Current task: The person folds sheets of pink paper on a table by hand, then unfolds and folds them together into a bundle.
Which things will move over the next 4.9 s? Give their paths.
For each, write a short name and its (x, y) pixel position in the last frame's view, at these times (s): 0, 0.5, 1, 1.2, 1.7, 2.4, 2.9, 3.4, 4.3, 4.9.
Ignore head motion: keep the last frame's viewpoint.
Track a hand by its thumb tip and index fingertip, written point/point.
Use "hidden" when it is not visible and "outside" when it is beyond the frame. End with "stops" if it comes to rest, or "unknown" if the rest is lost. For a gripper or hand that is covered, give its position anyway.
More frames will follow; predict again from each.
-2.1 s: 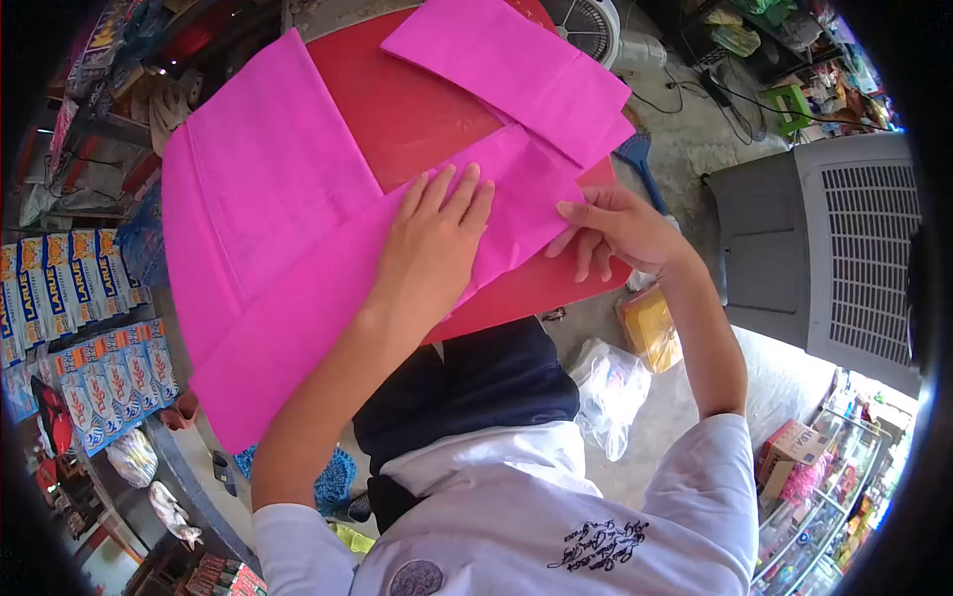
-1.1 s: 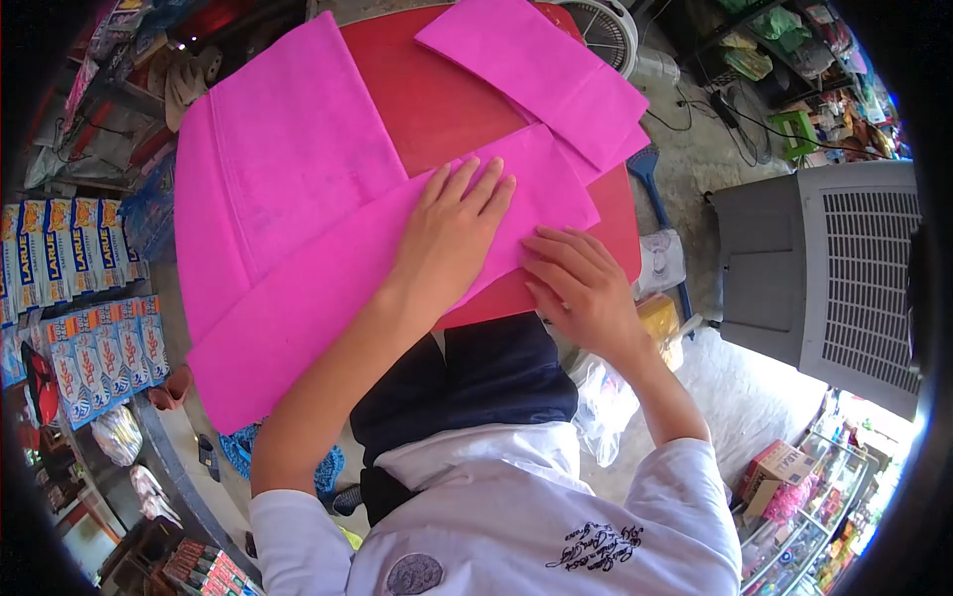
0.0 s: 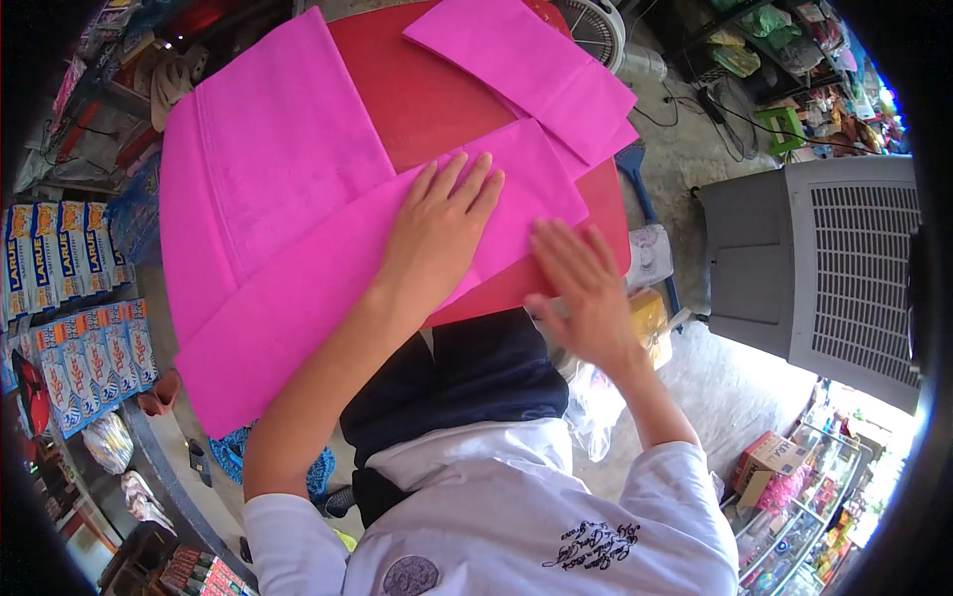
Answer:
folded pink paper sheet: (375, 265) (372, 263) (364, 268) (365, 266) (347, 281) (359, 278) (357, 281) (353, 285) (366, 274) (375, 269)
left hand: (471, 215)/(497, 173) (469, 214)/(495, 171) (497, 184)/(497, 153) (494, 145)/(486, 134) (530, 343)/(521, 348) (480, 272)/(534, 333) (419, 330)/(475, 362) (444, 325)/(451, 306) (446, 337)/(442, 305) (483, 274)/(502, 281)
right hand: (534, 292)/(538, 239) (544, 281)/(561, 226) (515, 279)/(521, 223) stops

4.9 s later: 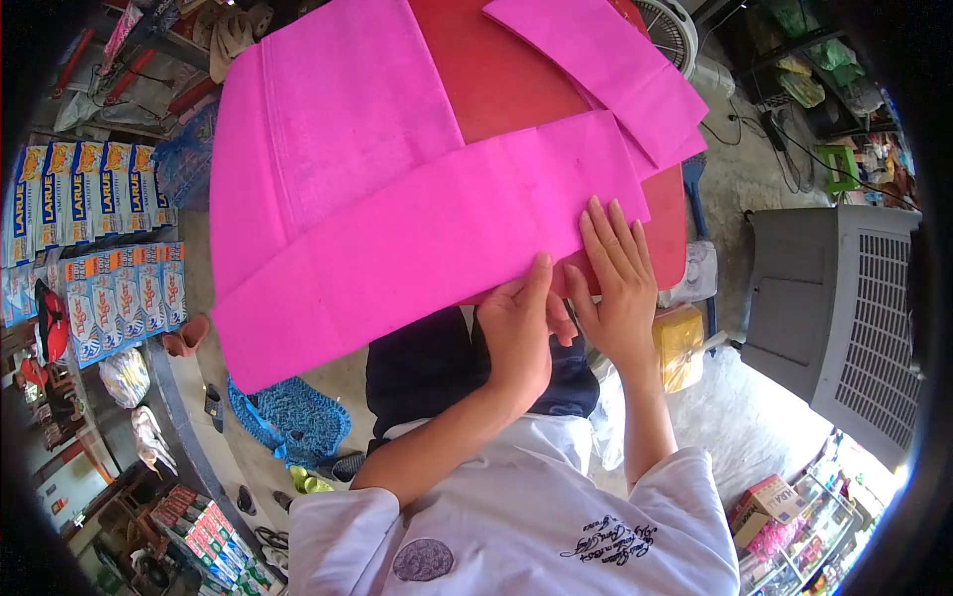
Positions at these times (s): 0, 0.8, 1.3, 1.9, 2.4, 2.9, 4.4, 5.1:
folded pink paper sheet: (432, 238) (414, 246) (410, 249) (405, 248) (388, 252) (378, 260) (405, 235) (290, 320)
left hand: (542, 260)/(559, 270) (458, 295)/(472, 306) (484, 277)/(490, 304) (394, 317)/(398, 343) (332, 340)/(337, 355) (251, 376)/(267, 386) (324, 230)/(304, 224) (250, 365)/(206, 332)

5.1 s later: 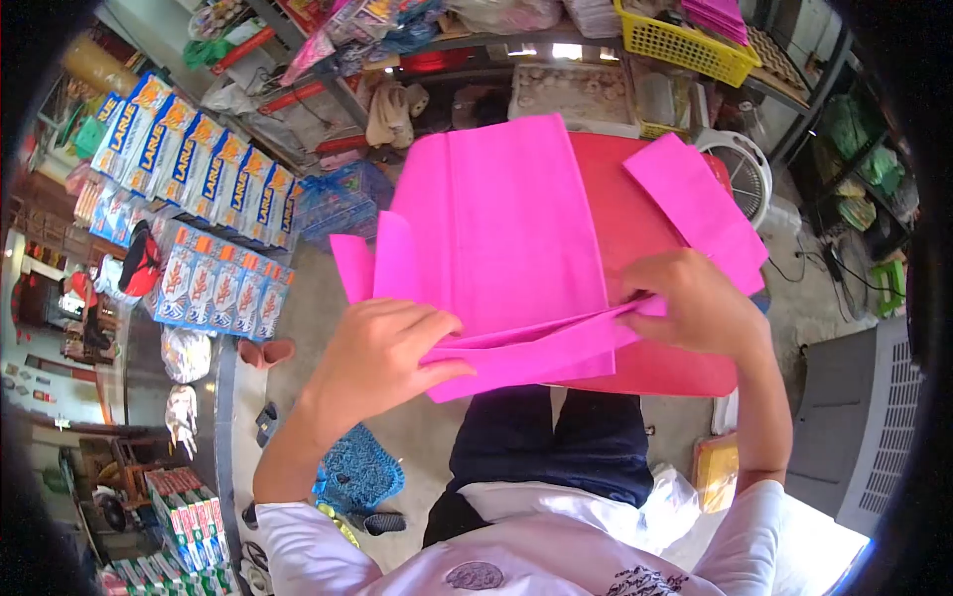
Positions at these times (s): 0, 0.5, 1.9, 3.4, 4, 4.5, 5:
folded pink paper sheet: (514, 346) (534, 263) (598, 287) (618, 268) (598, 270) (566, 278) (564, 275)
left hand: (467, 368)/(449, 335) (436, 332)/(427, 304) (639, 262)/(638, 231) (676, 224)/(658, 215) (575, 235)/(532, 220) (489, 246)/(447, 229) (395, 241)/(392, 241)
right hand: (636, 327)/(631, 298) (697, 325)/(697, 299) (728, 264)/(732, 238) (751, 219)/(735, 225) (757, 232)/(743, 241) (731, 230)/(719, 242) (732, 227)/(721, 235)

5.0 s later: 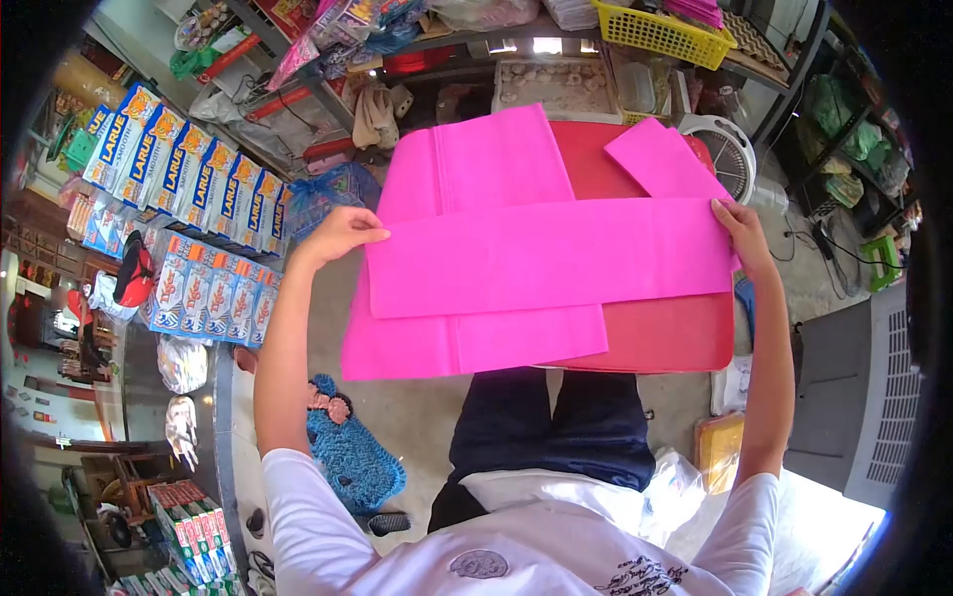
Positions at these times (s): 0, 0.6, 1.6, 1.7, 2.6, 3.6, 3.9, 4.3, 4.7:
folded pink paper sheet: (551, 256) (560, 253) (525, 286) (524, 292) (559, 324) (627, 296) (613, 299) (594, 299) (583, 307)
left hand: (385, 232)/(382, 234) (367, 242)/(375, 242) (283, 201)/(312, 164) (288, 194)/(318, 162) (448, 199)/(448, 152) (546, 312)/(534, 312) (533, 320)/(519, 329) (514, 342)/(497, 355) (503, 357)/(500, 365)
right hand: (715, 201)/(705, 210) (719, 235)/(715, 241) (502, 356)/(528, 289) (503, 356)/(523, 293) (562, 395)/(570, 378) (594, 390)/(588, 384) (586, 396)/(577, 390) (577, 399)/(568, 393) (573, 405)/(565, 404)

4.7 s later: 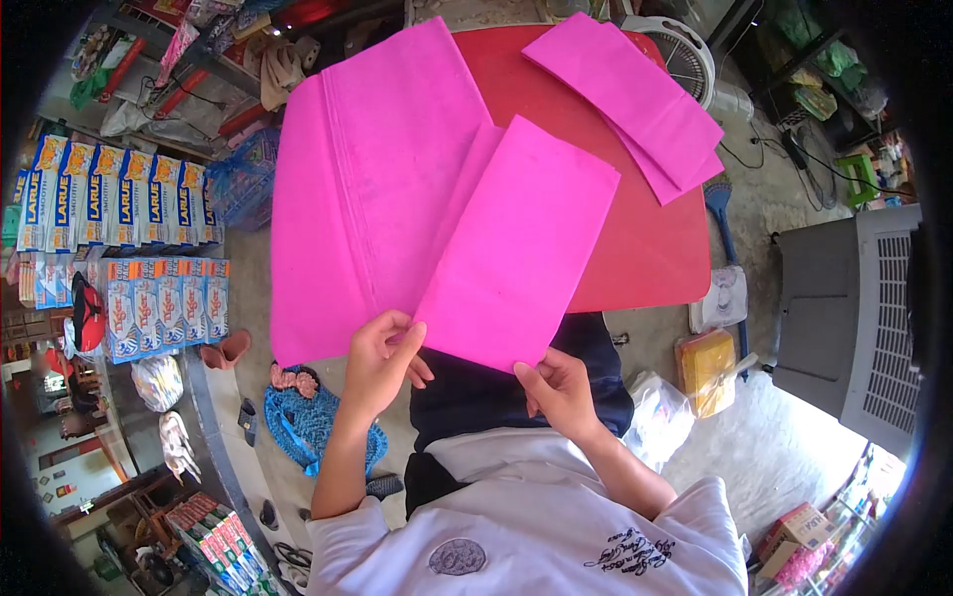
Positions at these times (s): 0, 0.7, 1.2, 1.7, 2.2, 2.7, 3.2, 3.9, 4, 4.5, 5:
folded pink paper sheet: (514, 246) (494, 251) (500, 252) (494, 255) (499, 251) (495, 254) (495, 254) (495, 254) (493, 256) (488, 254) (483, 249)
left hand: (421, 324)/(423, 331) (410, 329)/(414, 344) (407, 328)/(413, 344) (407, 333)/(411, 346) (406, 335)/(413, 345) (401, 339)/(403, 346) (404, 340)/(403, 344) (404, 338)/(403, 343) (403, 340)/(402, 343) (397, 342)/(400, 346) (394, 344)/(397, 345)
right hand: (519, 366)/(509, 364) (511, 365)/(497, 356) (513, 364)/(497, 356) (509, 366)/(495, 365) (510, 363)/(498, 370) (508, 363)/(496, 369) (508, 363)/(495, 365) (499, 370)/(490, 379) (498, 370)/(495, 392) (498, 374)/(501, 398) (504, 366)/(497, 372)

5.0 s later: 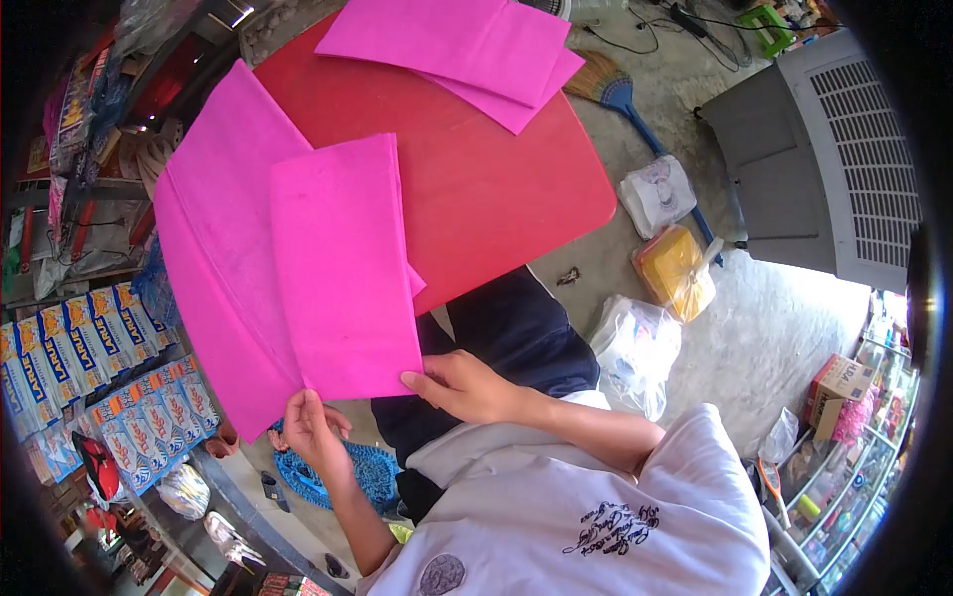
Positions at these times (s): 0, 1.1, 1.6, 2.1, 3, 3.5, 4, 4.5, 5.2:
folded pink paper sheet: (347, 268) (344, 277) (342, 279) (345, 282) (353, 330) (285, 355) (198, 317) (220, 298) (254, 285)
left hand: (308, 394)/(315, 391) (307, 397)/(316, 395) (304, 400)/(307, 397) (395, 390)/(414, 396) (277, 427)/(294, 422) (264, 456)/(255, 454) (192, 387)/(135, 377) (269, 228)/(242, 207) (217, 243)/(198, 232)
right hand: (406, 380)/(411, 384) (412, 404)/(435, 413) (413, 404)/(432, 413) (408, 407)/(417, 423) (403, 351)/(419, 343) (294, 279)/(294, 207) (270, 224)/(267, 168) (285, 189)/(261, 137) (297, 113)/(312, 124)

